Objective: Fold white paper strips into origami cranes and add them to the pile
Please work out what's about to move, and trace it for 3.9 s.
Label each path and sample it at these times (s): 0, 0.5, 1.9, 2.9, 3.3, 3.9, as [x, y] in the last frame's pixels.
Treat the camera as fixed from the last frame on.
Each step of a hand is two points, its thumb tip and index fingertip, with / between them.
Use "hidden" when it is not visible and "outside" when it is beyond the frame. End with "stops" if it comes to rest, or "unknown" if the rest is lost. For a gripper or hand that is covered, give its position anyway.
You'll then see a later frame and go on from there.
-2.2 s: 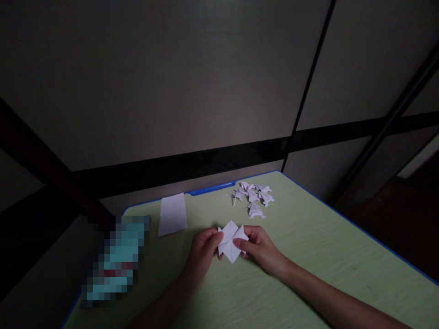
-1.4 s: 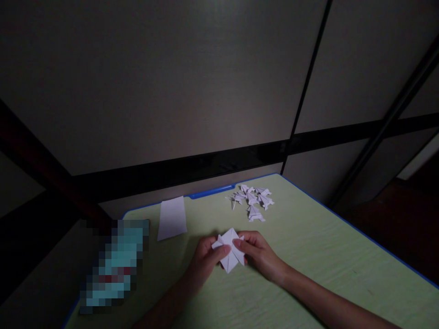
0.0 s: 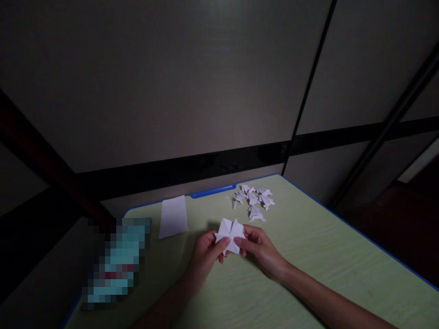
white folded origami paper: [230, 238] [231, 238] [230, 241] [233, 246] stops
left hand: [232, 238]/[231, 245] [232, 242]/[232, 239] [224, 236]/[224, 234] [228, 270]/[236, 253] [227, 275]/[238, 257] [227, 267]/[234, 258]
right hand: [234, 240]/[236, 246] [236, 236]/[238, 242] [230, 253]/[233, 246] [251, 254]/[235, 252] [248, 265]/[238, 257] [237, 252]/[232, 258]

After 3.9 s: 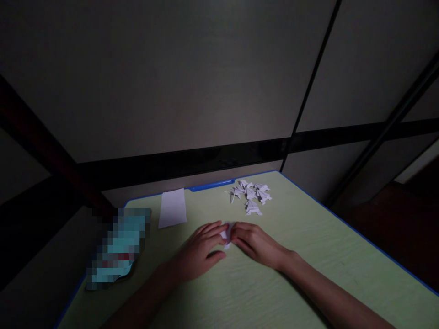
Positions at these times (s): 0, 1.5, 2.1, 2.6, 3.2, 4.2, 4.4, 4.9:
left hand: [223, 255]/[230, 247] [229, 239]/[229, 242] [228, 239]/[233, 238] [226, 241]/[235, 245] [220, 250]/[237, 247] stops
right hand: [233, 242]/[228, 247] [233, 237]/[233, 241] [233, 236]/[233, 239] stops

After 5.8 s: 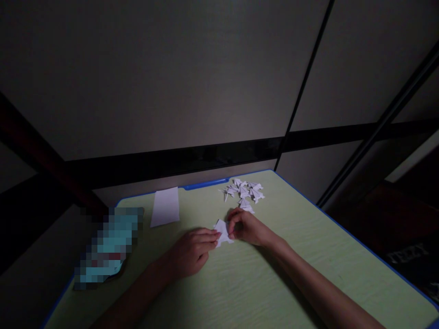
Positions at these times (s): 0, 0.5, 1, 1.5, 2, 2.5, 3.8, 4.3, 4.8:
left hand: [206, 250]/[223, 248] [206, 246]/[222, 244] [207, 247]/[226, 240] [213, 247]/[226, 241] [206, 240]/[219, 234] [204, 231]/[208, 228] [211, 235]/[216, 241] [210, 241]/[216, 243] [212, 242]/[213, 250]
right hand: [229, 238]/[228, 237] [228, 237]/[228, 237] [230, 237]/[221, 241] [224, 261]/[225, 245] [229, 273]/[216, 239] [222, 276]/[209, 239] [224, 268]/[211, 245] [226, 269]/[212, 245] unknown

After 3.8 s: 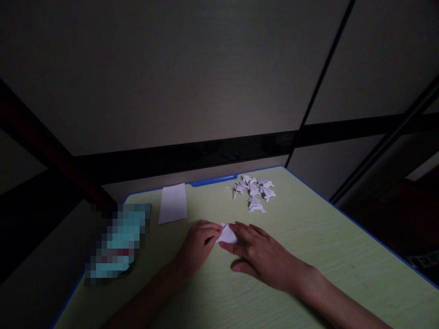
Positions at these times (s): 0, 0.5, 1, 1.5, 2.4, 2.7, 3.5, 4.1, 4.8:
left hand: [220, 234]/[226, 240] [220, 240]/[226, 243] [222, 241]/[223, 249] [220, 242]/[224, 248] [220, 243]/[222, 248] [220, 243]/[223, 246] [220, 244]/[225, 249] stops

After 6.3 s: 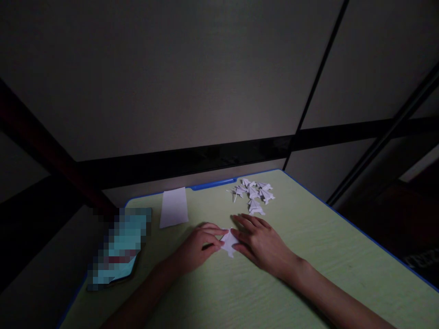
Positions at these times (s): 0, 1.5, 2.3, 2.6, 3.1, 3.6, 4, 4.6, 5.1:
white folded origami paper: [229, 242] [229, 244] [228, 243] [227, 252] [216, 240] [228, 240] [228, 245] stops
left hand: [222, 247]/[226, 252] [210, 249]/[230, 239] [215, 269]/[231, 249] [212, 266]/[226, 257] [218, 234]/[217, 234] [226, 231]/[227, 231] [231, 237]/[229, 236] [222, 232]/[225, 237] [224, 234]/[227, 238]
right hand: [236, 247]/[231, 233] [236, 247]/[229, 231] [235, 246]/[226, 229] [233, 245]/[228, 222] [224, 249]/[232, 230] [229, 239]/[234, 236] [231, 239]/[234, 242] [235, 250]/[224, 248] [235, 246]/[226, 245]

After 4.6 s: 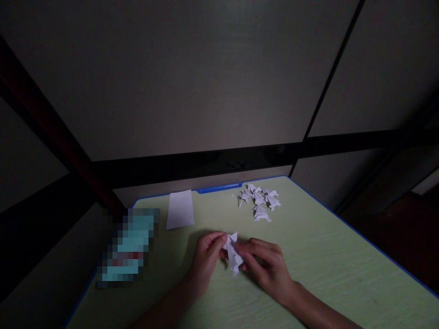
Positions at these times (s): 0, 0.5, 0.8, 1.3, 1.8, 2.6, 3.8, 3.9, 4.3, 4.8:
left hand: [229, 236]/[231, 242] [231, 239]/[234, 242] [229, 237]/[234, 241] [227, 235]/[230, 242] [230, 238]/[231, 246] [231, 240]/[231, 251] [238, 242]/[233, 252] [236, 241]/[231, 252] [235, 237]/[231, 245] [238, 241]/[235, 245]
right hand: [242, 255]/[231, 253] [242, 251]/[233, 249] [243, 253]/[235, 257] [243, 256]/[235, 259] [242, 256]/[234, 259] [237, 245]/[236, 259] [235, 248]/[239, 263] [235, 249]/[238, 261] [235, 254]/[240, 250] [238, 250]/[240, 247]

